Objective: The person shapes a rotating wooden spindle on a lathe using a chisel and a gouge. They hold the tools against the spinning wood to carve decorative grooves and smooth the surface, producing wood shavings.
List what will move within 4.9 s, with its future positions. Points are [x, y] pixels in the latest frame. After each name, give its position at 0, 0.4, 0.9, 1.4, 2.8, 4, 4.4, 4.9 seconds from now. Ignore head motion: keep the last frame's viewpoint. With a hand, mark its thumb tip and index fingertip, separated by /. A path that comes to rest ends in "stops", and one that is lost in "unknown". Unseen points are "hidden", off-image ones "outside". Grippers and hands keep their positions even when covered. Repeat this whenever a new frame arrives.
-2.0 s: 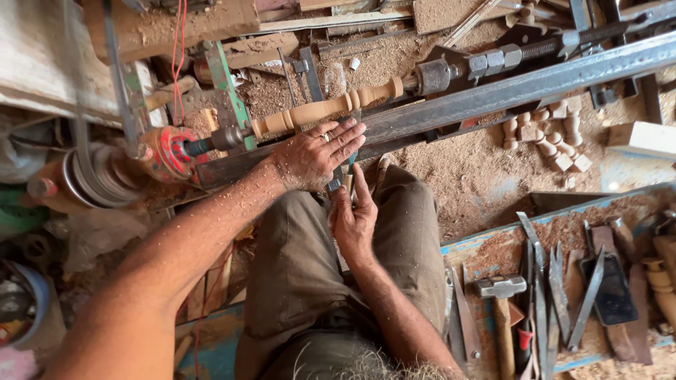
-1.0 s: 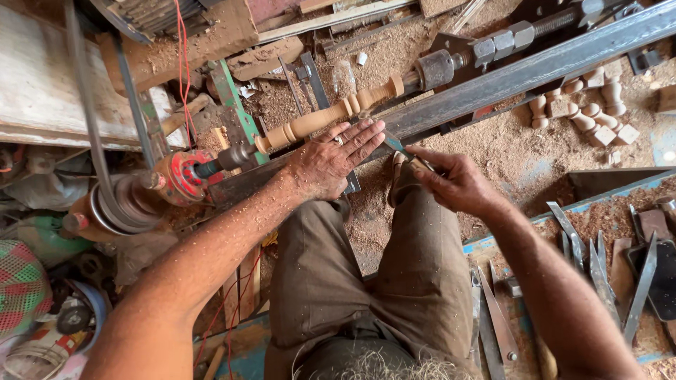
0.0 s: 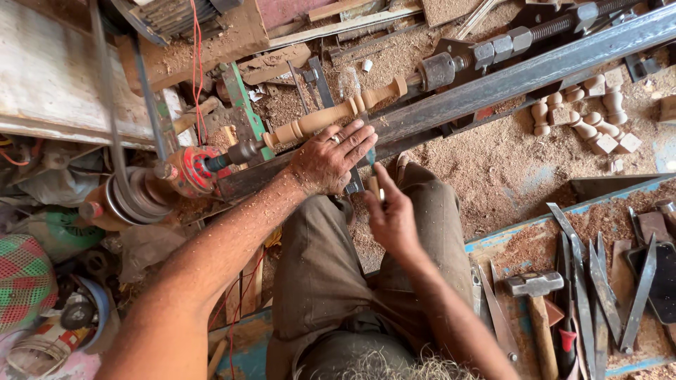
flat steel chisel with wooden handle: [371, 156] [365, 165] [409, 142] [393, 155] [329, 185] [319, 191] [336, 186] [301, 191]
left hand: [346, 161]/[372, 134] [361, 161]/[372, 140] [356, 177]/[394, 131] [380, 157]/[390, 130] [330, 169]/[338, 154] [322, 171]/[331, 153] [320, 180]/[328, 168] [296, 180]/[304, 164]
right hand: [366, 196]/[377, 166] [354, 199]/[364, 169] [436, 162]/[424, 142] [406, 181]/[401, 160] [332, 209]/[337, 181] [317, 210]/[327, 179] [347, 210]/[348, 187] [299, 216]/[311, 189]

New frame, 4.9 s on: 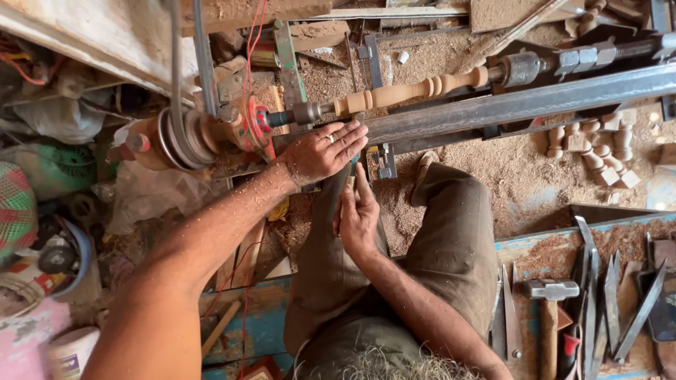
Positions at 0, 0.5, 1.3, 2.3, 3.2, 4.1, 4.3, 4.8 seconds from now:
flat steel chisel with wooden handle: [354, 163] [360, 158] [388, 150] [345, 164] [336, 170] [338, 167] [338, 166] [355, 162]
left hand: [351, 151]/[365, 136] [349, 151]/[368, 136] [351, 147]/[379, 131] [348, 144]/[363, 131] [349, 143]/[358, 130] [346, 144]/[363, 128] [348, 144]/[368, 127] [347, 142]/[373, 133]
right hand: [348, 187]/[361, 163] [352, 186]/[363, 162] [401, 173]/[396, 148] [333, 182]/[354, 158] [321, 180]/[345, 154] [322, 179]/[345, 153] [325, 179]/[348, 155] [345, 183]/[365, 156]

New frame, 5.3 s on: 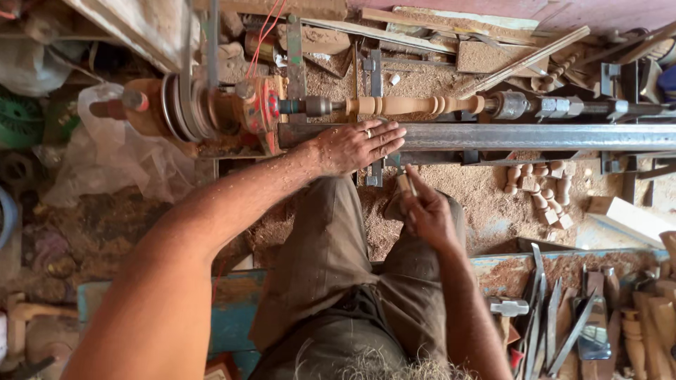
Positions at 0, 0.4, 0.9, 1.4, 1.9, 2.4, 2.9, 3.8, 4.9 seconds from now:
flat steel chisel with wooden handle: [398, 164] [400, 159] [379, 168] [369, 170] [358, 162] [365, 162] [385, 159] [404, 157] [369, 169]
left hand: [371, 145]/[400, 140] [375, 149]/[399, 138] [376, 149]/[391, 138] [362, 154]/[372, 148] [351, 148]/[369, 138] [349, 149]/[373, 137] [356, 145]/[383, 137] [374, 151]/[401, 141] [381, 155]/[397, 140]
right hand: [406, 196]/[407, 167] [412, 190]/[413, 165] [378, 197]/[387, 172] [358, 214]/[381, 179] [345, 188]/[361, 167] [356, 190]/[369, 167] [391, 185]/[390, 161] [416, 186]/[410, 160] [356, 189]/[372, 168]

